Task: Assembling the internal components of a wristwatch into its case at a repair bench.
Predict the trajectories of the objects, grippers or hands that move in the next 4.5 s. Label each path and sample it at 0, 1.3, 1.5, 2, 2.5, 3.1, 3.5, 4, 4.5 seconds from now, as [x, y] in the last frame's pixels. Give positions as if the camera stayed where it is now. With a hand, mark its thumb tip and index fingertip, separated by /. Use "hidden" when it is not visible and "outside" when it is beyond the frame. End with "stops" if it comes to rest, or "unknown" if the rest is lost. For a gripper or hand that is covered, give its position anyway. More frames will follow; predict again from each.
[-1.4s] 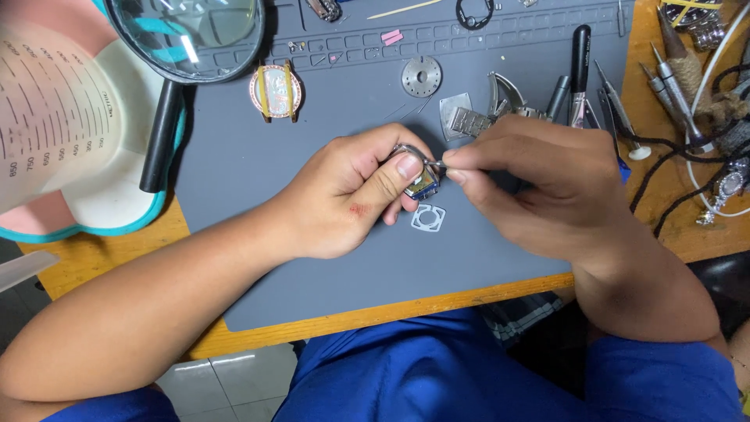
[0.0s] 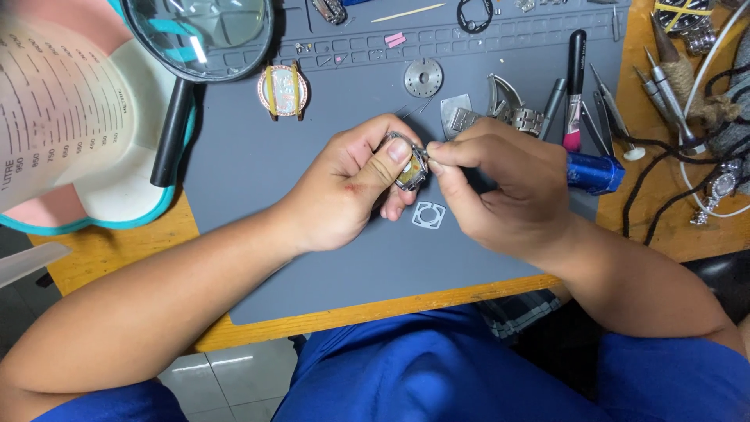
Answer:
left hand: [405, 144]/[419, 164] [415, 140]/[412, 175] [419, 146]/[412, 176] [411, 144]/[417, 178] [404, 136]/[414, 167] [401, 133]/[412, 165] [400, 131]/[408, 164] [408, 129]/[418, 167] [393, 117]/[426, 145]
right hand: [440, 149]/[437, 155] [447, 150]/[442, 155] [445, 161]/[443, 158] [447, 160]/[432, 168] [437, 155]/[427, 163] [433, 150]/[423, 158] [429, 150]/[423, 158] [441, 148]/[430, 152] [484, 127]/[443, 138]

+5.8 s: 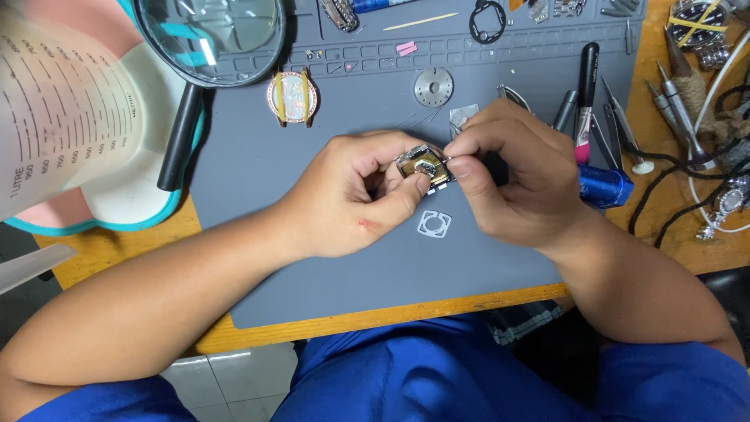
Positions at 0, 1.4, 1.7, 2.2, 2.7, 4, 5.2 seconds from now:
square silver watch case with gold-coloured insides: [424, 169] [385, 135] [392, 136] [387, 132] [389, 127] [451, 159] [365, 150]
small watch crown with winding stem: [445, 158] [466, 150] [482, 151] [438, 135] [455, 163] hidden hidden
left hand: [425, 180]/[420, 188] [389, 139]/[412, 129] [397, 141]/[418, 127] [391, 138]/[409, 120] [391, 132]/[413, 115] [448, 183]/[451, 134] [373, 151]/[355, 124]
right hand: [457, 152]/[457, 152] [489, 172]/[475, 169] [491, 181]/[486, 176] [437, 151]/[438, 155] [485, 147]/[455, 138] [464, 166]/[446, 120] [441, 205]/[429, 189]

